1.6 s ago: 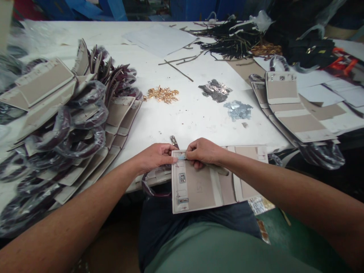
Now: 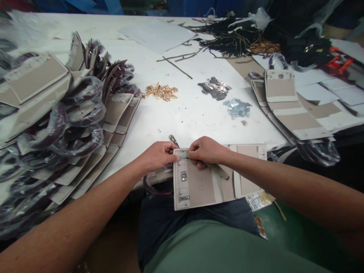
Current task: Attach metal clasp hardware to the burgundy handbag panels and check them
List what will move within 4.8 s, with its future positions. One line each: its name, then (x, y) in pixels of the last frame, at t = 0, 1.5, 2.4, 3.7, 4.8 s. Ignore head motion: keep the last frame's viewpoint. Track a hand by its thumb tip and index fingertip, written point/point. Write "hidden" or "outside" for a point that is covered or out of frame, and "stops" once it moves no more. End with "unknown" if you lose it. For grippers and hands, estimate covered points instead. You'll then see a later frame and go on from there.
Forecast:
beige-lined burgundy handbag panel: (220, 178) (218, 171) (217, 173) (213, 178) (215, 179)
hand tool with wrapped handle: (217, 170) (200, 163) (196, 167) (206, 183) (196, 147)
right hand: (191, 158)/(192, 160) (188, 165)/(184, 156) (185, 166)/(180, 161) (186, 159)/(188, 165) (212, 117)/(211, 135)

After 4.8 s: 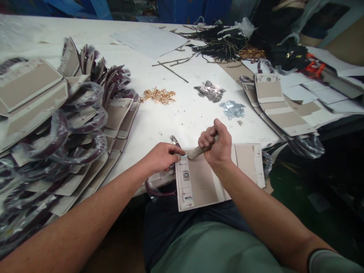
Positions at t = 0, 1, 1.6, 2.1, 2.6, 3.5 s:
hand tool with wrapped handle: (202, 147) (180, 151) (188, 149) (169, 156) (173, 159) (187, 152)
right hand: (216, 119)/(215, 135) (171, 131)/(183, 150) (184, 130)/(191, 150) (156, 149)/(172, 163) (165, 146)/(177, 161) (179, 137)/(188, 154)

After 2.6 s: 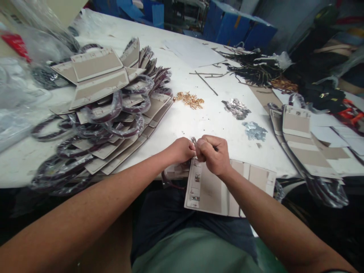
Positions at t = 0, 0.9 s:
hand tool with wrapped handle: (201, 153) (215, 151)
right hand: (198, 140)/(203, 156) (212, 136)/(214, 153)

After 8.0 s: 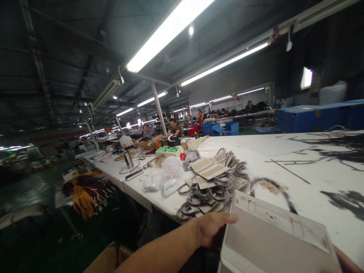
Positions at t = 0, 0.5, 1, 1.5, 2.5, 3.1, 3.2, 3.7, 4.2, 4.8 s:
beige-lined burgundy handbag panel: (276, 243) (294, 270) outside outside outside outside (265, 268) (254, 257) (249, 258) (247, 254)
hand tool with wrapped handle: hidden hidden outside outside outside outside outside outside (315, 254) (315, 255)
left hand: (234, 222)/(249, 235) (265, 233)/(277, 254) (280, 228)/(291, 249) (302, 253)/outside outside (312, 255)/(313, 240) (307, 253)/(311, 239) (290, 243)/(291, 231) (290, 245)/(293, 241) (290, 245)/(296, 244)

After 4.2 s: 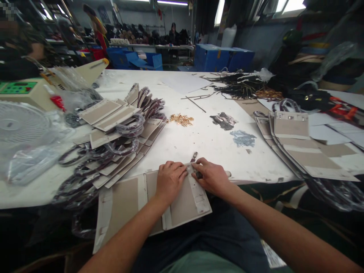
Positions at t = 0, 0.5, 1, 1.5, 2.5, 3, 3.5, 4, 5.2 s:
beige-lined burgundy handbag panel: (154, 203) (152, 201) (154, 202) (156, 193) (146, 213) (146, 213) (157, 205) (161, 186) (156, 231)
hand tool with wrapped handle: (198, 174) (198, 174) (201, 164) hidden hidden hidden hidden (203, 149) hidden
left hand: (185, 171)/(187, 167) (185, 172)/(189, 168) (190, 172)/(188, 165) (187, 173)/(190, 174) (189, 199)/(183, 194) (183, 190)/(188, 183) (182, 182)/(185, 172) (178, 176)/(183, 169) (186, 229)/(191, 230)
right hand: (194, 173)/(191, 164) (194, 173)/(191, 166) (196, 168)/(195, 160) (199, 175)/(193, 175) unknown

